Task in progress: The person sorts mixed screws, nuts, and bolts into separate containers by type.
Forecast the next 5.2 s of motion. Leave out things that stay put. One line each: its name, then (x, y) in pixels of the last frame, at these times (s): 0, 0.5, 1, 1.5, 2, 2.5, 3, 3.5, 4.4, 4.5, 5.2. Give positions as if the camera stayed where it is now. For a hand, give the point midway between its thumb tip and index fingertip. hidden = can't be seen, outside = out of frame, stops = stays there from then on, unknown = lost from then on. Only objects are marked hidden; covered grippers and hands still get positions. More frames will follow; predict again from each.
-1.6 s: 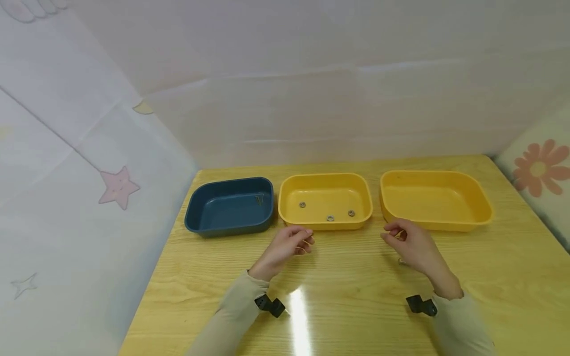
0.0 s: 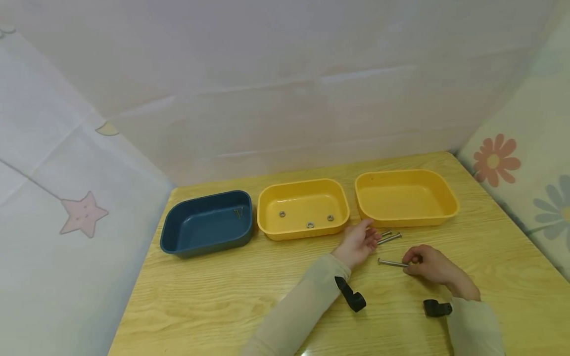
long silver bolt: (395, 263) (395, 264) (395, 263) (395, 265) (396, 264) (395, 264) (397, 263) (398, 256) (397, 226) (397, 225) (397, 219)
right hand: (396, 268) (395, 269) (397, 268) (397, 267) (398, 267) (399, 266) (400, 265) (401, 258) (402, 230) (401, 228) (401, 222)

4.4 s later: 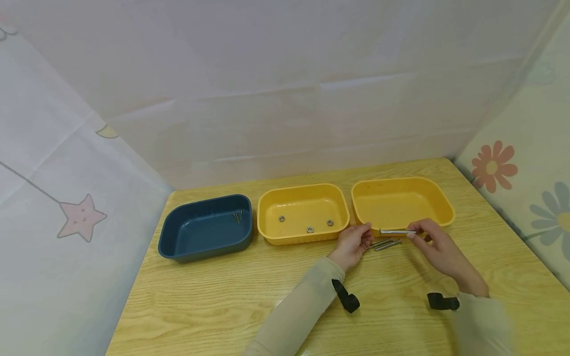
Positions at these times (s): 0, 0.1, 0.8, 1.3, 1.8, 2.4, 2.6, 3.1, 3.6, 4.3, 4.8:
long silver bolt: (398, 231) (398, 230) (397, 225) (397, 225) (399, 226) (408, 217) (407, 200) stops
right hand: (401, 235) (400, 233) (401, 227) (399, 227) (398, 226) (402, 224) (404, 225) (407, 236) (397, 245) (389, 245) (390, 247)

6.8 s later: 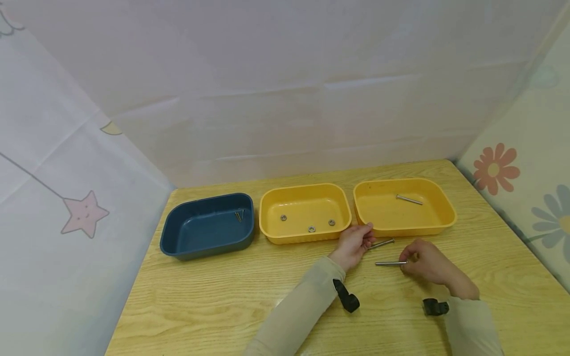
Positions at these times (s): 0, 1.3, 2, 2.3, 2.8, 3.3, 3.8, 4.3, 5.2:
long silver bolt: (391, 263) (398, 246) (400, 232) (400, 228) (396, 225) (393, 225) (393, 226) hidden hidden
right hand: (394, 265) (401, 249) (405, 239) (403, 235) (398, 231) (395, 230) (396, 224) (400, 225) (394, 241)

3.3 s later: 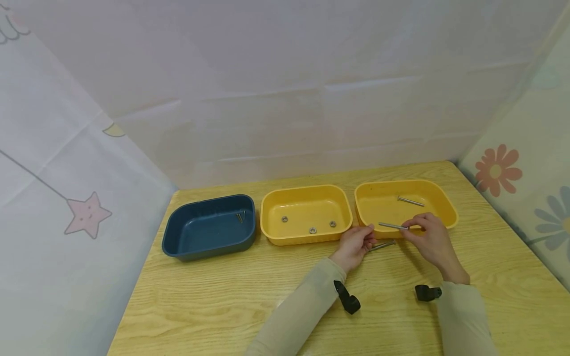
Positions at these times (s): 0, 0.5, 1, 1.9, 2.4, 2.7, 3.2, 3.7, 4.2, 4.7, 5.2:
long silver bolt: (382, 245) (382, 245) (382, 245) (382, 245) (382, 245) (382, 246) (383, 247) (385, 255) (389, 260) stops
right hand: (396, 231) (397, 225) (401, 226) (395, 242) (386, 248) (383, 247) (383, 247) (389, 260) (393, 268) stops

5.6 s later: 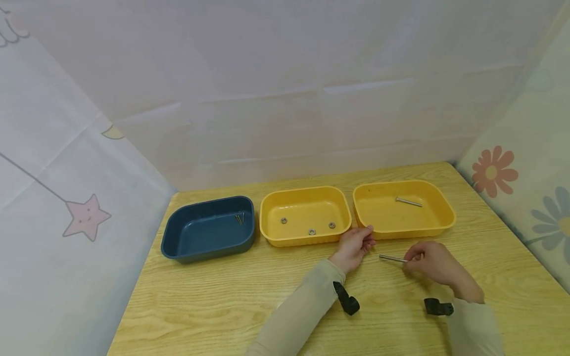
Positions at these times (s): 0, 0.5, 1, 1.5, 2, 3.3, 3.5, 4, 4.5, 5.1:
long silver bolt: (395, 259) (395, 254) (394, 248) (395, 239) (396, 233) (397, 222) (396, 221) (397, 222) (397, 220) (371, 206)
right hand: (396, 264) (398, 259) (398, 254) (399, 246) (399, 239) (398, 227) (398, 227) (397, 226) (401, 223) (415, 221)

